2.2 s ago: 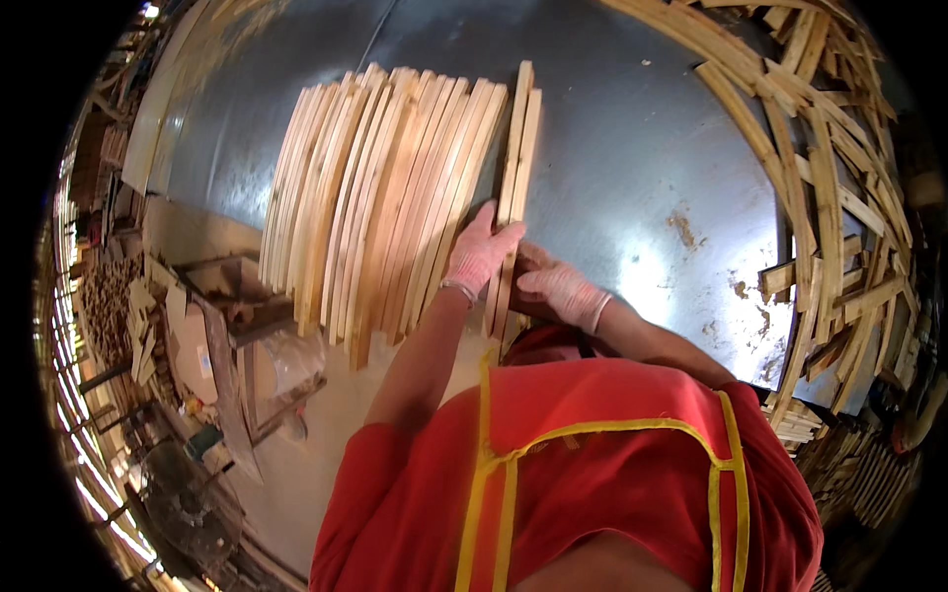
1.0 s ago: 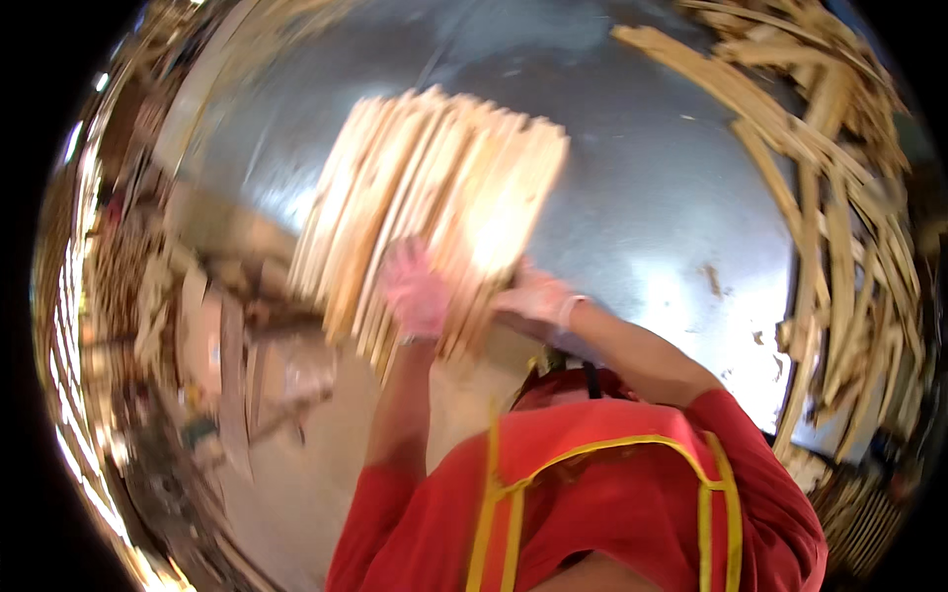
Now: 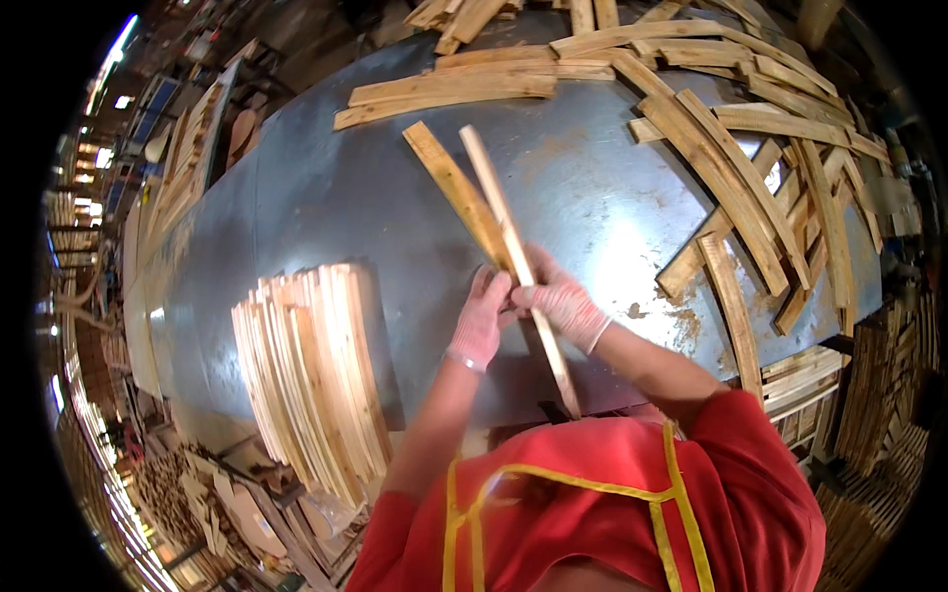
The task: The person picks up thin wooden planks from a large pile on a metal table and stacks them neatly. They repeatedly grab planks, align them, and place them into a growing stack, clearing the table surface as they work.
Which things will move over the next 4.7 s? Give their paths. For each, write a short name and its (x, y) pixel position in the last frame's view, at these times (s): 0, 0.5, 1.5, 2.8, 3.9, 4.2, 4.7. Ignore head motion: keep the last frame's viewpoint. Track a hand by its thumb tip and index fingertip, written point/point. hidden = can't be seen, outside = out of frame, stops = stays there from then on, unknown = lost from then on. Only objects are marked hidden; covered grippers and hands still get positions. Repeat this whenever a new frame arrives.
thin yellowish wooden plank: (517, 262) (477, 213) (499, 113) hidden hidden hidden hidden
knotty wooden plank: (471, 212) (414, 356) (433, 301) (389, 371) (380, 371) (380, 371) hidden
tan wooden plank: (714, 189) (714, 189) (669, 189) (592, 226) (410, 356) (408, 347) (408, 347)
thin tan wooden plank: (748, 181) (748, 181) (686, 161) (584, 196) (585, 213) (486, 322) (429, 347)
left hand: (502, 284)/(501, 272) (433, 355)/(426, 342) (451, 348)/(433, 326) (427, 415)/(391, 388) (424, 413)/(393, 392) (434, 389)/(403, 369) (424, 396)/(392, 374)
right hand: (520, 289)/(526, 245) (515, 305)/(525, 262) (714, 211)/(719, 170) (628, 278)/(630, 226) (605, 269)/(606, 218) (463, 379)/(471, 355) (556, 119)/(539, 98)

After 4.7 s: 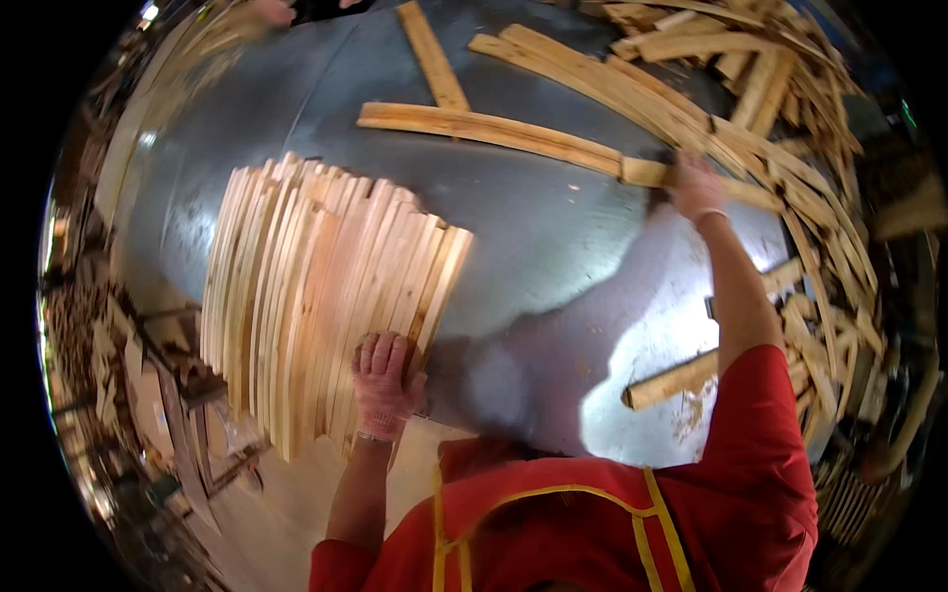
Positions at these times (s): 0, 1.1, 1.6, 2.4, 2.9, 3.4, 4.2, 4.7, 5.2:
light wooden plank: (702, 182) (544, 353) (467, 377) (470, 355) (404, 400) (448, 368) (352, 332) (278, 327) (276, 343)
long knotty wooden plank: (492, 130) (533, 308) (459, 356) (436, 367) (400, 388) (430, 370) hidden hidden hidden
wide brown wooden plank: (696, 373) (696, 373) (696, 373) (696, 373) (696, 373) (696, 373) (696, 373) (696, 373) (560, 421)
left hand: (422, 375)/(402, 339) (442, 376)/(417, 338) (439, 459)/(426, 432) (343, 480)/(362, 456) (438, 443)/(409, 411) (350, 447)/(368, 449) (384, 412)/(351, 386) (309, 410)/(271, 366) (319, 353)/(316, 351)
right hand: (676, 179)/(673, 152) (547, 344)/(551, 318) (466, 354)/(485, 319) (461, 353)/(477, 319) (436, 373)/(451, 335) (442, 348)/(469, 311) (375, 396)/(396, 341) (400, 186)/(414, 147) (497, 408)/(504, 344)

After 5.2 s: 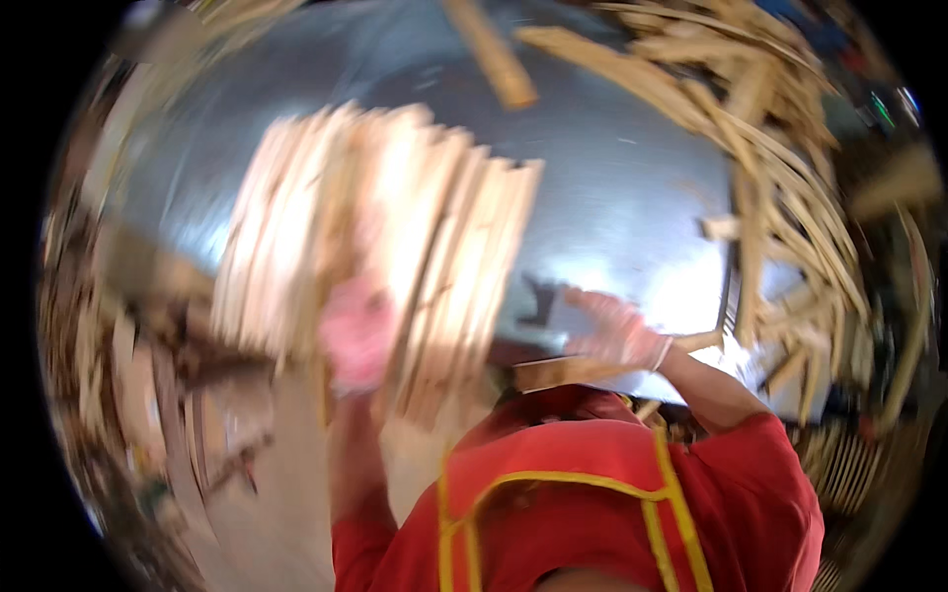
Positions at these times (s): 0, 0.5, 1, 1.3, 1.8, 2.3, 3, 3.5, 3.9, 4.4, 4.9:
wide brown wooden plank: (615, 361) (672, 232) (636, 91) stops
pale wooden plank: hidden (759, 244) (730, 233) (662, 257) (506, 270) (492, 297) (492, 297) hidden hidden hidden hidden
orange-brown wooden plank: hidden hidden (729, 244) (681, 267) (625, 283) (651, 261) (559, 300) (511, 279) (502, 283) hidden hidden
dark yellow wooden plank: hidden hidden (680, 307) (646, 276) (644, 304) (663, 287) (584, 301) (520, 283) (512, 284) hidden hidden
rough-edged wooden plank: hidden hidden (750, 203) (750, 203) (687, 235) (720, 276) (615, 312) (546, 278) (542, 279) (566, 289) (398, 291)
long tan wooden plank: hidden hidden hidden (732, 192) (732, 192) (736, 187) (723, 221) (723, 221) (723, 228) (582, 290) (517, 305)
flat pale wooden plank: hidden hidden hidden hidden hidden (698, 282) (698, 282) (698, 282) (698, 282) (698, 282) (696, 302)
left hand: (379, 294)/(374, 293) (360, 309)/(323, 271) (572, 369)/(567, 322) (628, 345)/(619, 302) (492, 299)/(484, 258) (611, 363)/(606, 305) (551, 398)/(544, 369) (504, 371)/(480, 332) (495, 362)/(486, 323) (512, 370)/(526, 341) (377, 347)/(362, 313)
right hand: (569, 341)/(567, 285) (693, 276)/(706, 268) (703, 269)/(733, 251) (655, 322)/(666, 293) (717, 255)/(720, 219) (728, 242)/(718, 242) (594, 324)/(585, 309) (553, 310)/(546, 291) (710, 259)/(723, 242) (564, 333)/(573, 308) (684, 276)/(691, 271)

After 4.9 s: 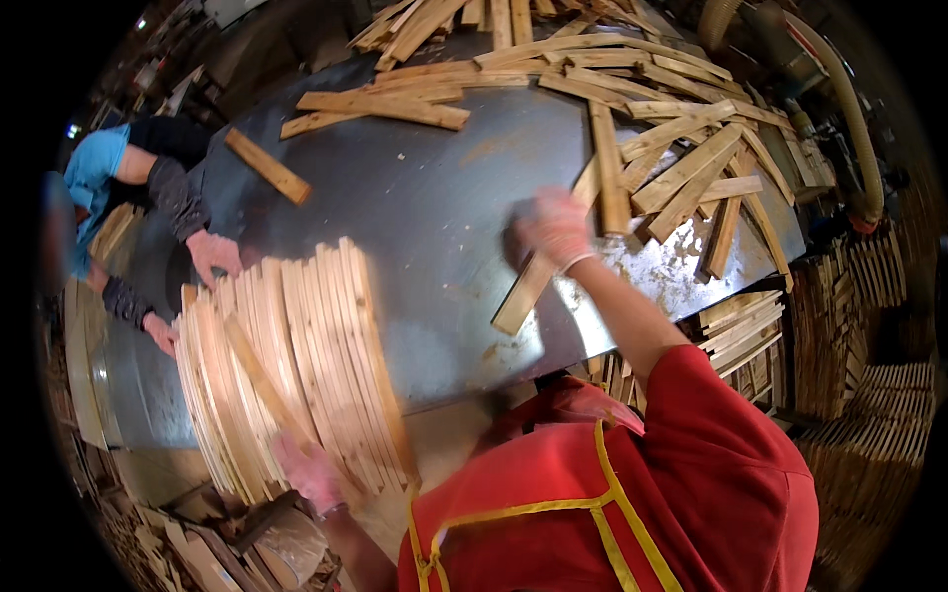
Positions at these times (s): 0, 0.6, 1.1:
flat pale wooden plank: (548, 252) (508, 291) (461, 320)
narrow brown wooden plank: (609, 166) (544, 199) (443, 232)
broad tan wooden plank: (667, 145) (626, 167) (554, 266)
left hand: (311, 446)/(287, 427) (535, 302)/(507, 256) (470, 351)/(459, 324)
right hand: (520, 236)/(530, 224) (614, 160)/(644, 148) (542, 245)/(543, 220)

